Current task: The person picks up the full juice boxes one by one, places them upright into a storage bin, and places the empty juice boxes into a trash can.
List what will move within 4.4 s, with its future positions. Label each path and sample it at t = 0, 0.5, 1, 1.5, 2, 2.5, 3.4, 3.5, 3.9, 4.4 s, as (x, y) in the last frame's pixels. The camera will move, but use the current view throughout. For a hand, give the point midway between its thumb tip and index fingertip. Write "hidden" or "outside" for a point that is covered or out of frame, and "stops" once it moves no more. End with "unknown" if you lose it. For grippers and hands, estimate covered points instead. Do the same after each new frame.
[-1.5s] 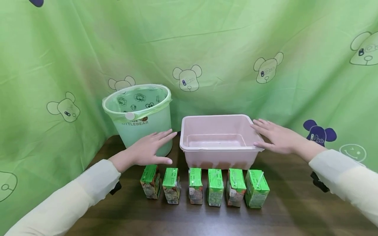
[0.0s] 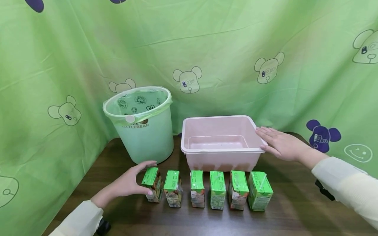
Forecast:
green juice box: (152, 185) (152, 184) (153, 184) (151, 176) (150, 157) (169, 140) (217, 126) (221, 127) (232, 130) (241, 134)
left hand: (165, 176) (167, 178) (168, 179) (165, 171) (165, 154) (184, 137) (234, 120) (238, 121) (250, 122) (258, 127)

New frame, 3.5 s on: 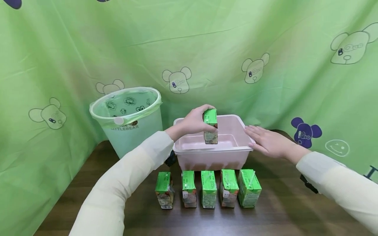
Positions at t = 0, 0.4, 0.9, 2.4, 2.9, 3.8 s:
green juice box: (211, 127) (222, 130) (231, 133) (232, 139) (232, 139) (229, 140)
left hand: (227, 120) (238, 122) (247, 126) (248, 136) (248, 138) (245, 136)

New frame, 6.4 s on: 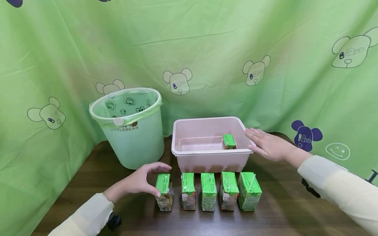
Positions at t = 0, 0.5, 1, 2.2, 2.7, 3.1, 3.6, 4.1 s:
green juice box: (164, 192) (165, 192) (165, 192) (167, 164) (183, 137) (198, 129) (209, 133) (215, 137)
left hand: (177, 180) (178, 186) (180, 186) (177, 152) (193, 125) (209, 116) (224, 122) (230, 130)

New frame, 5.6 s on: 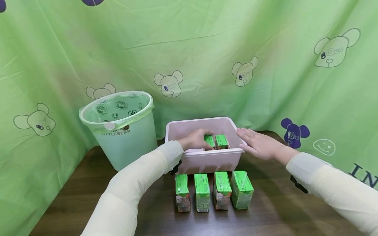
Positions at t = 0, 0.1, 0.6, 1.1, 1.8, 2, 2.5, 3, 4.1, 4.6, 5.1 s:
left hand: (224, 141) (224, 141) (223, 142) (223, 141) (218, 136) (216, 134) (203, 140) (194, 163) (197, 184) stops

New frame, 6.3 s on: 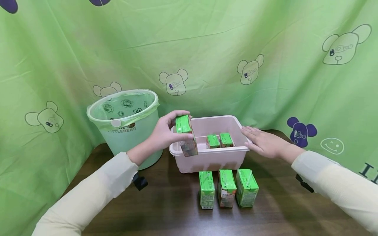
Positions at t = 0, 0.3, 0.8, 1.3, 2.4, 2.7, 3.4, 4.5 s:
green juice box: (187, 136) (191, 127) (196, 127) (197, 134) (200, 140) stops
left hand: (201, 125) (206, 116) (210, 116) (212, 125) (215, 136) (215, 139) (216, 140) (207, 128)

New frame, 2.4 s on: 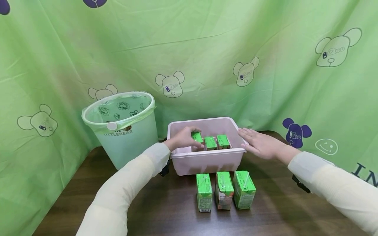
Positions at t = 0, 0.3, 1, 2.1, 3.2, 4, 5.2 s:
left hand: (212, 138) (212, 140) (213, 141) (204, 130) (146, 114) (110, 120) (114, 120)
right hand: (250, 138) (250, 138) (250, 138) (250, 136) (254, 141) (258, 159) (251, 178)

